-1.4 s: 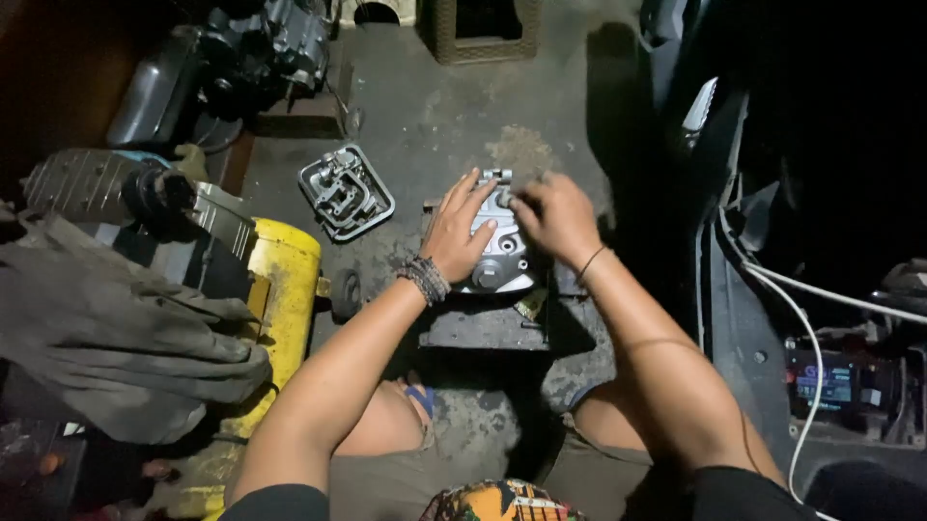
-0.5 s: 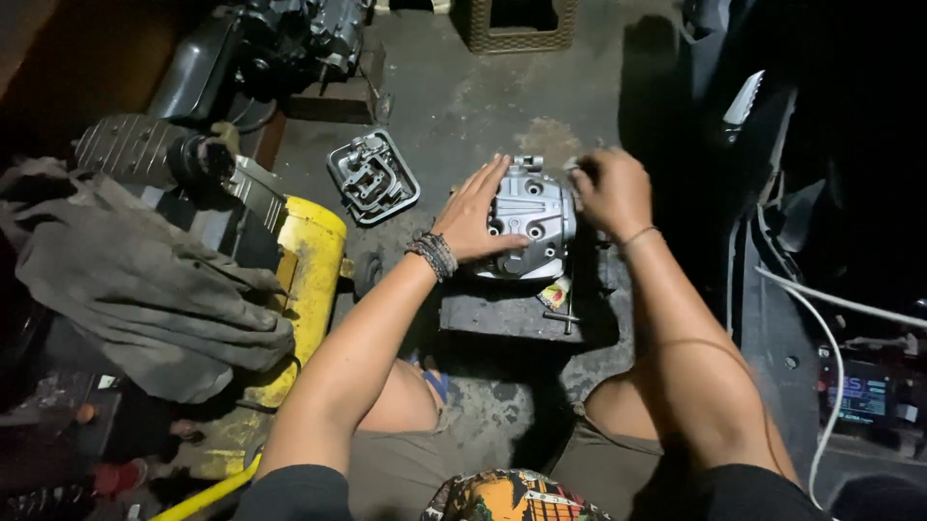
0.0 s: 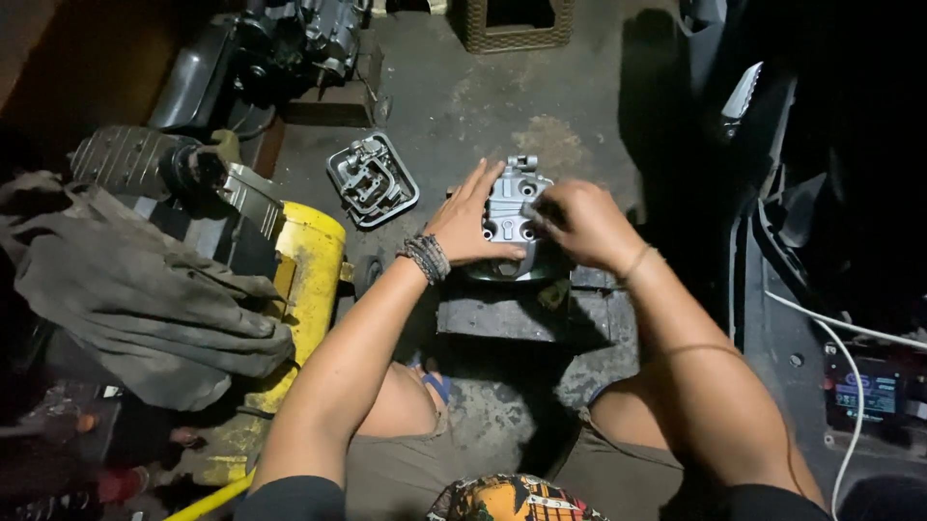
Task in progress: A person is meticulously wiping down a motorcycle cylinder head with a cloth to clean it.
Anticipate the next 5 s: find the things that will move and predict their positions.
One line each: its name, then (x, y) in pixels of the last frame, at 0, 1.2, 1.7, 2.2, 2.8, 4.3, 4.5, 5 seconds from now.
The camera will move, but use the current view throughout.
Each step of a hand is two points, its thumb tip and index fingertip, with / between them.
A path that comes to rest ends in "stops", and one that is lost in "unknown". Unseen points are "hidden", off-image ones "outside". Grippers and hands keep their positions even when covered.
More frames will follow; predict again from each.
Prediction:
small grey cleaning cloth: (536, 213) (534, 151) (564, 170) (571, 198) (592, 237) (545, 209) (565, 205) (570, 201)
right hand: (545, 223)/(547, 211) (534, 160)/(536, 157) (581, 169)/(563, 169) (579, 208)/(572, 192) (597, 233)/(592, 217) (523, 285)/(540, 212) (540, 267)/(559, 207) (535, 259)/(559, 200)

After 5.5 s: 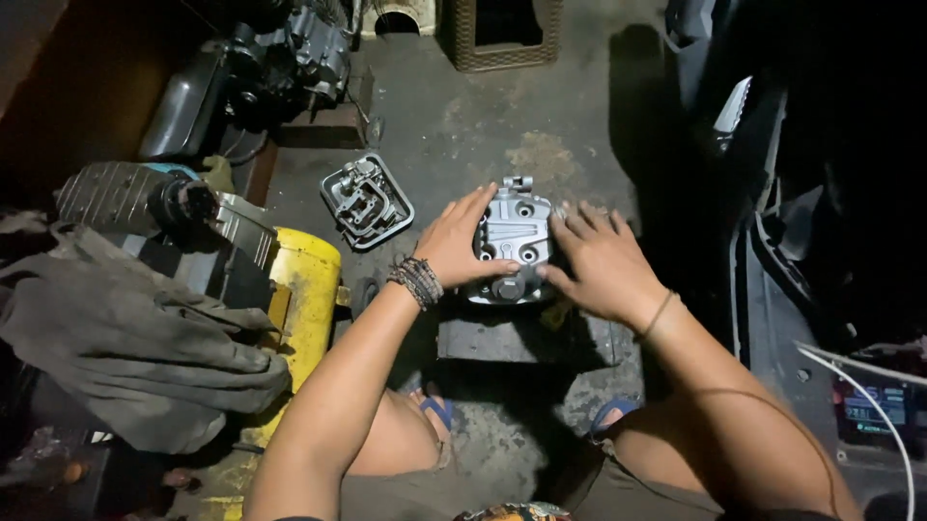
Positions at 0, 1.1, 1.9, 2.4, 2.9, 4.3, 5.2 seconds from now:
small grey cleaning cloth: (565, 214) (527, 205) (523, 210) (552, 189) (523, 205) (536, 208) (565, 214)
right hand: (545, 273)/(558, 216) (512, 258)/(516, 210) (511, 258)/(510, 217) (543, 224)/(552, 189) (512, 258)/(519, 212) (511, 255)/(522, 254) (573, 218)/(565, 206)

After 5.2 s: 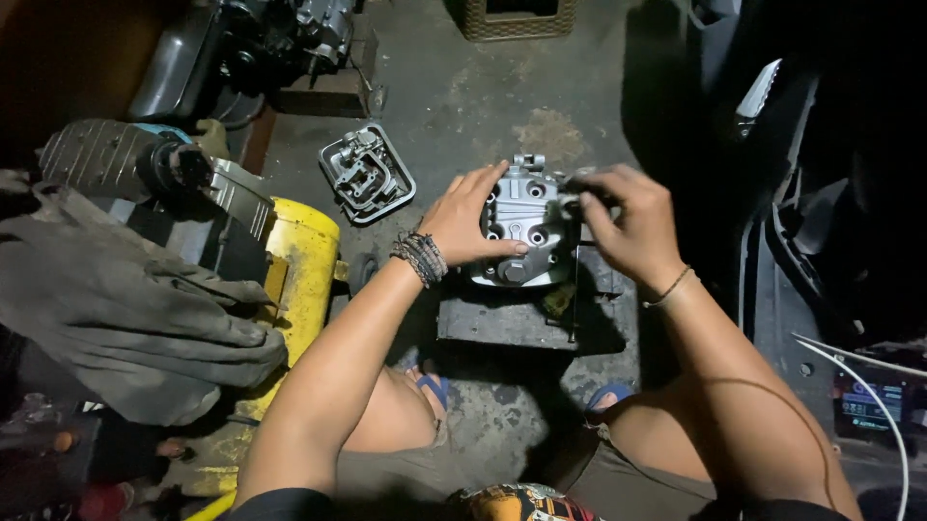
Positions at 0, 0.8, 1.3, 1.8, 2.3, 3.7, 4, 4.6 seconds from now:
small grey cleaning cloth: (577, 194) (572, 200) (548, 190) (550, 209) (531, 206) (538, 218) (558, 209) (545, 193)
right hand: (584, 199)/(576, 186) (569, 209)/(574, 197) (553, 214)/(554, 187) (561, 230)/(558, 206) (535, 234)/(528, 208) (542, 243)/(532, 216) (563, 237)/(555, 220) (551, 216)/(552, 193)

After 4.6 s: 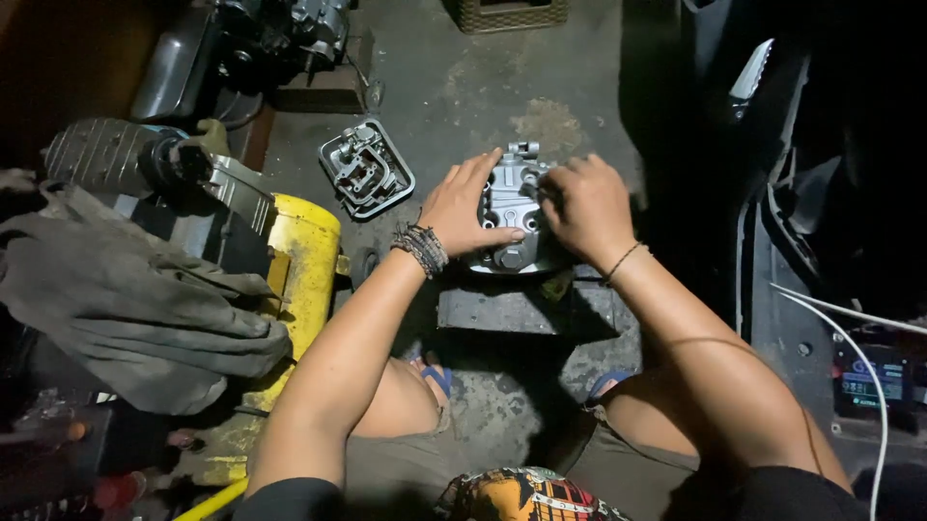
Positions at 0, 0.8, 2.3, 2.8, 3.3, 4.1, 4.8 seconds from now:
small grey cleaning cloth: (542, 185) (523, 208) (565, 208) (536, 214) (532, 216) (553, 222) (559, 210)
right hand: (548, 209)/(549, 186) (539, 222)/(532, 201) (562, 206)/(570, 186) (543, 207)/(544, 199) (543, 228)/(535, 205) (554, 218)/(552, 200) (562, 223)/(564, 194)

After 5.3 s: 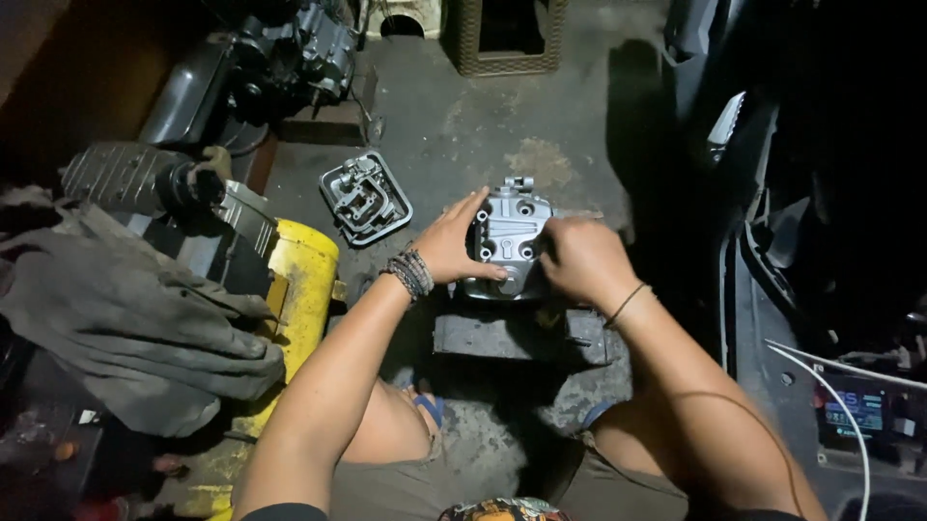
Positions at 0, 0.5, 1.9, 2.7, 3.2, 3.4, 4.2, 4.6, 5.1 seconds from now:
small grey cleaning cloth: (547, 243) (530, 259) (521, 237) (502, 240) (511, 228) (494, 231) (526, 241) (532, 240) (529, 229)
right hand: (548, 259)/(555, 238) (538, 269)/(531, 250) (527, 245)/(517, 224) (534, 289)/(505, 243) (547, 278)/(521, 243) (513, 269)/(497, 252) (536, 254)/(530, 232) (545, 259)/(537, 226) (543, 250)/(542, 231)

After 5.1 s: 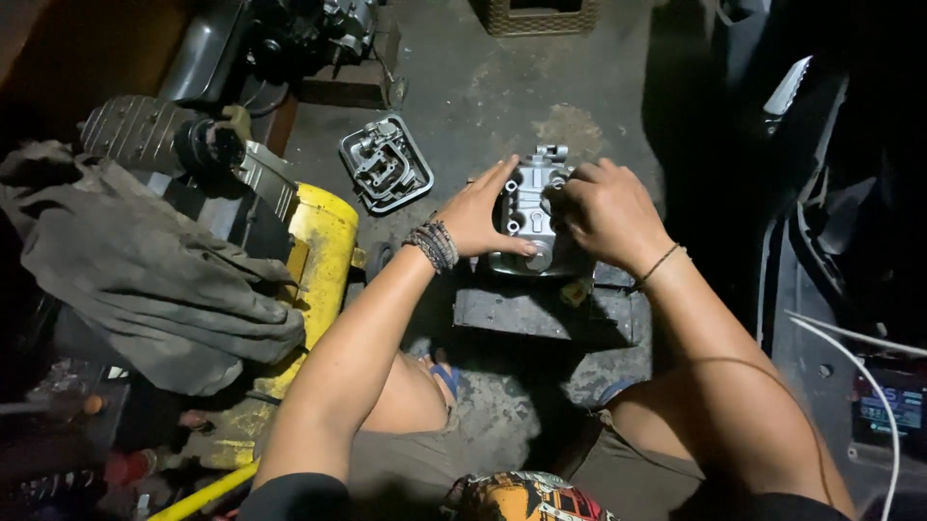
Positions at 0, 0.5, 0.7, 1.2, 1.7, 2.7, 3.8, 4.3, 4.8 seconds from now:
small grey cleaning cloth: (562, 203) (546, 208) (513, 191) (510, 195) (509, 199) (563, 210) (539, 203) (518, 194) (601, 206)
left hand: (535, 252)/(516, 153) (531, 251)/(515, 154) (523, 247)/(515, 154) (509, 243)/(516, 155) (513, 246)/(518, 157) (535, 254)/(516, 158) (535, 256)/(518, 158) (533, 251)/(516, 156) (536, 260)/(518, 160)
right hand: (575, 226)/(576, 206) (558, 232)/(552, 204) (508, 243)/(520, 216) (505, 232)/(512, 221) (511, 230)/(512, 228) (575, 215)/(572, 210) (547, 222)/(550, 213) (519, 212)/(528, 216) (614, 216)/(609, 208)

